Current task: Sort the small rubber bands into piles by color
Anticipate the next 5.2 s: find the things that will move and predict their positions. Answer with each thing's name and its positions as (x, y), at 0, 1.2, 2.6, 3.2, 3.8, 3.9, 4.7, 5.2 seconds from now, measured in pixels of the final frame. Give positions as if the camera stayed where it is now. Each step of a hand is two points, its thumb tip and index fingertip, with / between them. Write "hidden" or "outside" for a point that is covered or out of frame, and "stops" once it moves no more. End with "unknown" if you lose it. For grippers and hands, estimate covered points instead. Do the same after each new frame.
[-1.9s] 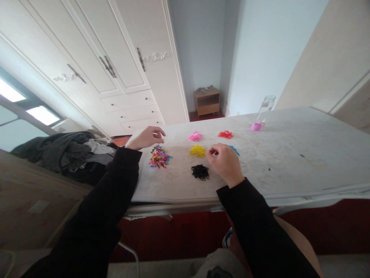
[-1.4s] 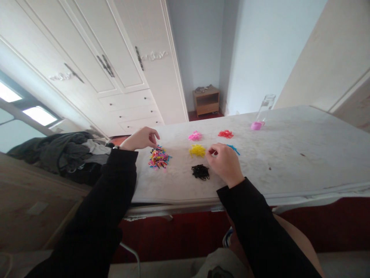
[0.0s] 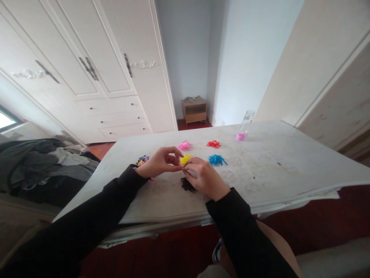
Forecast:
red rubber band: (183, 168) (219, 139) hidden hidden hidden hidden hidden hidden
small bunch of rubber bands: (182, 168) (181, 166) (184, 161) (181, 159) (183, 161) (183, 161) hidden hidden
left hand: (184, 170)/(181, 159) (183, 165)/(179, 159) (185, 160)/(181, 156) (184, 159)/(179, 154) (185, 159)/(180, 158) (185, 159)/(180, 158) (170, 146)/(167, 143) (159, 144)/(156, 142)
right hand: (184, 171)/(180, 175) (217, 137)/(217, 144) (184, 164)/(189, 168) (187, 177)/(189, 179) (185, 171)/(184, 167) (185, 171)/(183, 167) (192, 152)/(190, 150) (194, 144)/(192, 145)

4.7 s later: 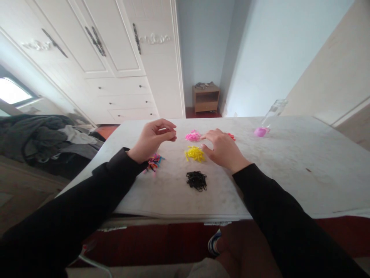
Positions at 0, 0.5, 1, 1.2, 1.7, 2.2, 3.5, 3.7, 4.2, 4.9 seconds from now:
black rubber band: hidden hidden hidden hidden hidden (167, 137) (187, 143) (188, 142) (187, 150) (197, 177)
left hand: (178, 135)/(174, 131) (166, 131)/(162, 128) (155, 137)/(152, 139) (152, 143)/(149, 142) (152, 141)/(151, 137) (170, 137)/(164, 132) (190, 144)/(179, 141) (189, 143)/(180, 141) (190, 149)/(183, 144) (198, 177)/(199, 173)
right hand: (202, 144)/(200, 142) (205, 135)/(203, 136) (217, 132)/(214, 137) (218, 132)/(215, 137) (217, 132)/(216, 138) (215, 134)/(214, 139) (193, 140)/(192, 139) (192, 139)/(192, 142) (188, 149)/(190, 151) (200, 138)/(202, 142)

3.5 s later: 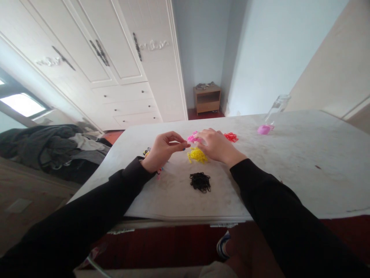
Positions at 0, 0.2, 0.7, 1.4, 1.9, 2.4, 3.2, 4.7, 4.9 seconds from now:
black rubber band: (190, 145) (191, 144) (190, 151) (200, 178) hidden hidden hidden hidden hidden
left hand: (192, 145)/(182, 143) (191, 145)/(182, 143) (193, 150)/(185, 146) (201, 179)/(202, 174) (199, 172)/(201, 170) (197, 174)/(200, 172) (174, 137)/(172, 136) (156, 147)/(160, 141) (156, 145)/(159, 139)
right hand: (196, 141)/(194, 140) (194, 140)/(194, 143) (190, 151)/(192, 152) (202, 139)/(204, 143) (216, 134)/(218, 137) (234, 149)/(240, 150) (234, 151)/(237, 151) (233, 146)/(241, 150) (233, 146)/(241, 150)

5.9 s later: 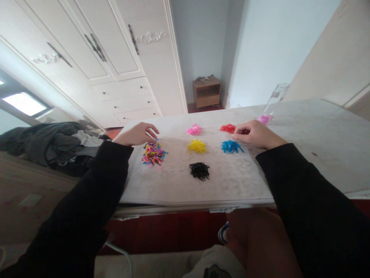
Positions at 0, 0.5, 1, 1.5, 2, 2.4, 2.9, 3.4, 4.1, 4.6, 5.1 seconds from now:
small bunch of rubber bands: hidden hidden hidden hidden hidden (160, 139) (179, 138) (186, 140) stops
left hand: (156, 143)/(158, 137) (155, 139)/(156, 134) (157, 136)/(156, 133) (158, 141)/(159, 135) (159, 135)/(158, 134) (160, 139)/(161, 137) (181, 138)/(177, 132) (188, 142)/(183, 135) stops
right hand: (232, 137)/(238, 142) (232, 138)/(238, 142) (232, 138)/(238, 143) (231, 138)/(238, 143) (231, 139)/(238, 143) (231, 139)/(237, 143) (230, 131)/(236, 136) (188, 139)/(185, 141) (196, 126)/(193, 129) (189, 142)/(188, 142) (199, 136)/(196, 137)

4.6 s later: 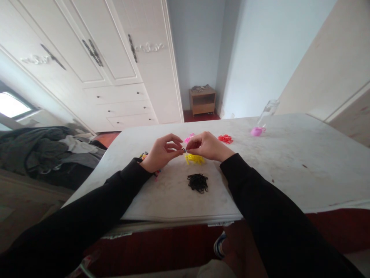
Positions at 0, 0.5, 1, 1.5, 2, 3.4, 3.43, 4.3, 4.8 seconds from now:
small bunch of rubber bands: (184, 151) (184, 151) (186, 154) (188, 158) (192, 178) hidden hidden hidden hidden
blue rubber band: hidden (193, 147) (229, 150) hidden hidden hidden hidden hidden hidden
left hand: (187, 153)/(181, 144) (187, 154)/(181, 147) (186, 156)/(183, 149) (188, 159)/(186, 152) (193, 179)/(194, 171) (154, 156)/(156, 148) (154, 155)/(157, 148) (159, 153)/(160, 146) (157, 154)/(161, 148)
right hand: (187, 152)/(186, 153) (198, 147)/(195, 147) (230, 150)/(230, 151) (230, 144)/(229, 144) (228, 141)/(226, 142) stops

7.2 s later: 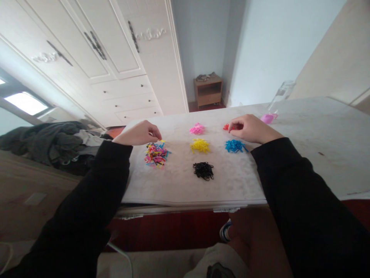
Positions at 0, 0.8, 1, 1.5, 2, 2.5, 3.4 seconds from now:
yellow rubber band: (159, 141) (158, 140) (161, 140) (159, 140) (159, 140) (181, 139) (192, 146)
left hand: (157, 140)/(159, 141) (157, 141)/(160, 139) (159, 142)/(161, 140) (158, 142)/(163, 138) (158, 141)/(162, 137) (181, 143)/(178, 137) (193, 152)/(189, 144)
right hand: (232, 132)/(230, 135) (232, 134)/(230, 136) (232, 134)/(230, 136) (232, 135)/(229, 137) (232, 135)/(229, 138) (220, 133)/(219, 136) (194, 147)/(195, 150)

